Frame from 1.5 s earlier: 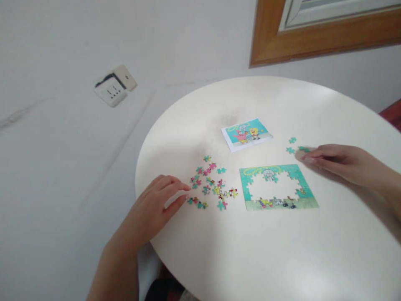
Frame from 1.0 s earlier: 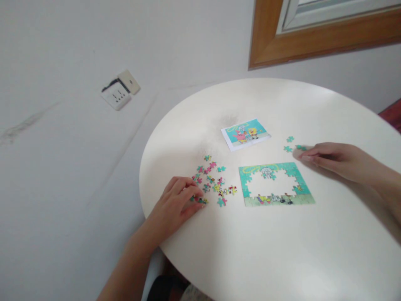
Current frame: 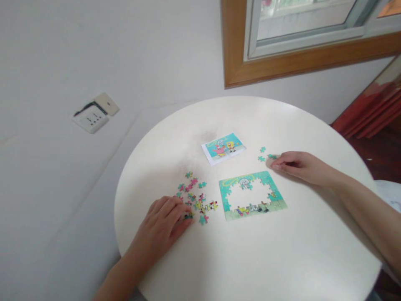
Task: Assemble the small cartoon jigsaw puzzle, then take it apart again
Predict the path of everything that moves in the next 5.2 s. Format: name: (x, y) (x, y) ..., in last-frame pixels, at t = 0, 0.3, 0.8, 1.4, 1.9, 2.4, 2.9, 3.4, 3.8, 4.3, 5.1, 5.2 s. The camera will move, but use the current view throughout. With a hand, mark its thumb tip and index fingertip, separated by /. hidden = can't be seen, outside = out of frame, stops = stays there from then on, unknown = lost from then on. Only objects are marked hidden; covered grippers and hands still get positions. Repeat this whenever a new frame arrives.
teal and yellow puzzle piece: (189, 217) (189, 217) (189, 217) (189, 217) (189, 217) (189, 217) (189, 217) (188, 223) (188, 222) (248, 191) (264, 188) (263, 188)
left hand: (188, 219)/(188, 213) (189, 217)/(188, 214) (188, 216)/(188, 214) (190, 219)/(190, 216) (187, 220)/(185, 216) (184, 222)/(186, 216) (183, 225)/(185, 219) (184, 227)/(186, 218) (183, 227)/(185, 226) (240, 193)/(245, 192) (258, 186)/(259, 187) (257, 186)/(258, 186)
right hand: (276, 168)/(276, 171) (277, 169)/(275, 171) (277, 169)/(273, 171) (277, 170)/(274, 171) (277, 170)/(273, 171) (228, 208)/(220, 211) (197, 220)/(194, 218) (198, 217)/(195, 219) (194, 219)/(193, 224) (260, 175)/(255, 180) (272, 162)/(267, 166) (272, 162)/(267, 166)

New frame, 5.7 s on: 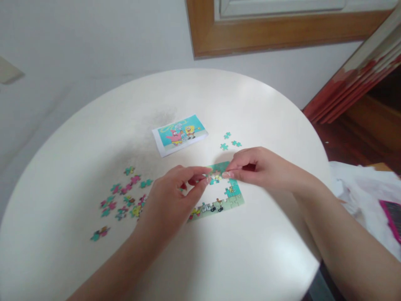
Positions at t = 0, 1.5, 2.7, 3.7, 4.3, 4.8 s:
teal and yellow puzzle piece: (216, 176) (216, 184) (226, 192) stops
left hand: (207, 180)/(208, 174) (216, 188)/(215, 184) (220, 186)/(218, 190) (219, 186)/(214, 185) (210, 216)/(227, 197) (218, 219)/(227, 203)
right hand: (227, 177)/(231, 187) (225, 180)/(229, 188) (248, 189)/(255, 198) (246, 188)/(252, 199) (244, 188)/(251, 198) (242, 189)/(250, 199)

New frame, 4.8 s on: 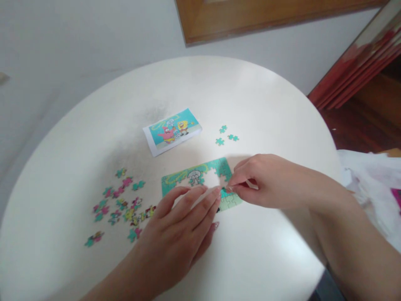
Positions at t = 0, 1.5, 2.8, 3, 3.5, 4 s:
left hand: (214, 221)/(224, 203) (130, 192)/(137, 194) (141, 194)/(149, 196) (141, 194)/(149, 196) (132, 192)/(141, 191) (132, 191)/(142, 190)
right hand: (239, 188)/(248, 199) (230, 171)/(228, 176) (216, 216)/(202, 223) (214, 216)/(200, 222) (237, 171)/(240, 179) (227, 195)/(222, 201)

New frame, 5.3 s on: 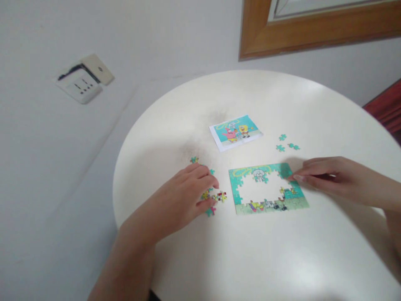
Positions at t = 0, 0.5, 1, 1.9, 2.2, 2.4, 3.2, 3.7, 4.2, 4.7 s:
yellow, red and white puzzle piece: (222, 196) (222, 196) (222, 196) (222, 196) (222, 196) (222, 196) (220, 190) (253, 168) (287, 176) (279, 188)
left hand: (212, 200)/(215, 194) (215, 197)/(219, 197) (216, 194)/(219, 192) (204, 171)/(211, 170) (205, 171)/(210, 173) (206, 176)/(211, 178) (214, 188)/(208, 195) (247, 168)/(243, 170) (279, 175)/(276, 186) (271, 184)/(268, 189)

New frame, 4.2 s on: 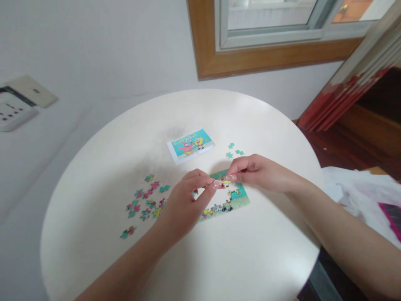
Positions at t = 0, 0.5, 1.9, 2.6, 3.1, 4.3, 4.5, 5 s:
yellow, red and white puzzle piece: (226, 182) (226, 193) (229, 196) stops
left hand: (216, 184)/(218, 194) (218, 192)/(218, 197) (223, 197)/(220, 202) (220, 197)/(221, 195) (219, 196)/(220, 193) (148, 211)/(160, 210) (150, 220)/(164, 213) (158, 220)/(169, 216)
right hand: (228, 179)/(230, 185) (237, 185)/(234, 192) (246, 189)/(249, 201) (241, 195)/(234, 205) (239, 193)/(234, 203) (240, 179)/(230, 182) (238, 180)/(230, 183) (237, 179)/(230, 184)

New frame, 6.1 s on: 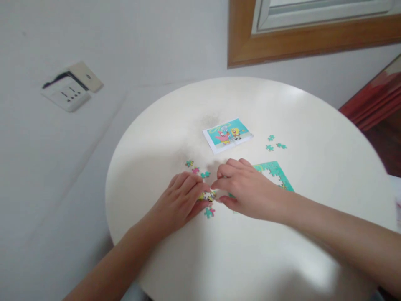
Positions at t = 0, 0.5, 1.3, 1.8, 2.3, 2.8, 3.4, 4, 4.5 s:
yellow and white puzzle piece: (211, 196) (208, 197) (211, 195) (261, 182) (278, 175) (280, 178) stops
left hand: (206, 201)/(206, 193) (207, 201)/(207, 194) (205, 197)/(206, 198) (253, 190)/(249, 195) (265, 177)/(261, 183) (263, 179)/(261, 181) (262, 178)/(260, 178) (258, 175)/(263, 173) (254, 173)/(261, 174)
right hand: (221, 198)/(215, 194) (220, 194)/(215, 195) (219, 194)/(215, 197) (265, 183)/(261, 189) (279, 173)/(273, 178) (286, 181)/(278, 190) (286, 187)/(278, 199) stops

